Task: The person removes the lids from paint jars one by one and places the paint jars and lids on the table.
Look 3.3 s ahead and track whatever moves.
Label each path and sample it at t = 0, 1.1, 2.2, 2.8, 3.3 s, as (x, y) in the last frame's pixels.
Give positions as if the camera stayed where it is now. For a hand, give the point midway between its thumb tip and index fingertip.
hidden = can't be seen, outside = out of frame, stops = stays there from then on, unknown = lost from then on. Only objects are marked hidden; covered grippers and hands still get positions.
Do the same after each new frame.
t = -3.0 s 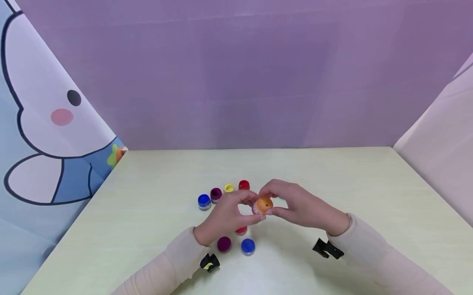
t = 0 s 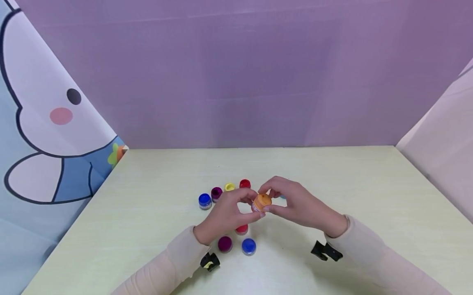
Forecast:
orange lid: (264, 199) (264, 200) (266, 201) (271, 197) (280, 204)
right hand: (262, 204) (261, 204) (264, 204) (270, 200) (279, 207)

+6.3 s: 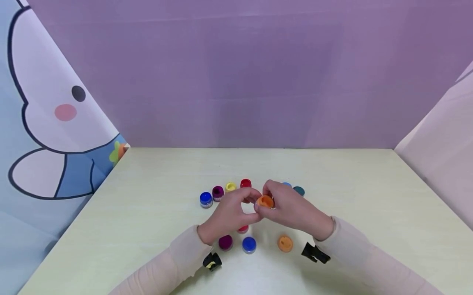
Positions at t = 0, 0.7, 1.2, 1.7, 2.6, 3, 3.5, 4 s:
orange paint jar: (265, 203) (280, 196) (304, 199) (312, 198) hidden hidden hidden hidden
dark green paint jar: (296, 197) (296, 197) (296, 197) (296, 197) (296, 197) (297, 197) (295, 199) (278, 204)
dark green lid: (299, 190) (299, 190) (299, 190) (299, 190) (299, 190) (298, 191) (297, 192) (281, 199)
right hand: (259, 205) (274, 199) (297, 200) (307, 200) (298, 194) (295, 194) (293, 196) (277, 203)

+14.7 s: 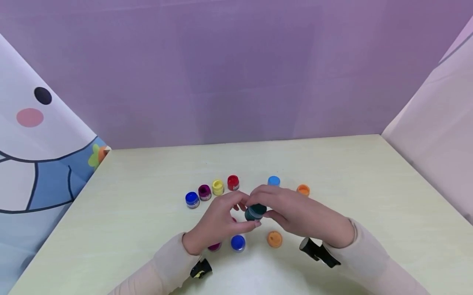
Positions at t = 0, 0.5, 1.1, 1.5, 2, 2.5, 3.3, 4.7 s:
dark green paint jar: (252, 216) (250, 213) (250, 213) (251, 212) (252, 209) (251, 206) stops
dark green lid: (258, 209) (257, 206) (257, 206) (257, 206) (261, 202) (271, 200) (293, 221) (293, 234)
right hand: (254, 214) (253, 209) (254, 211) (253, 210) (257, 206) (267, 204) (289, 225) (252, 206)

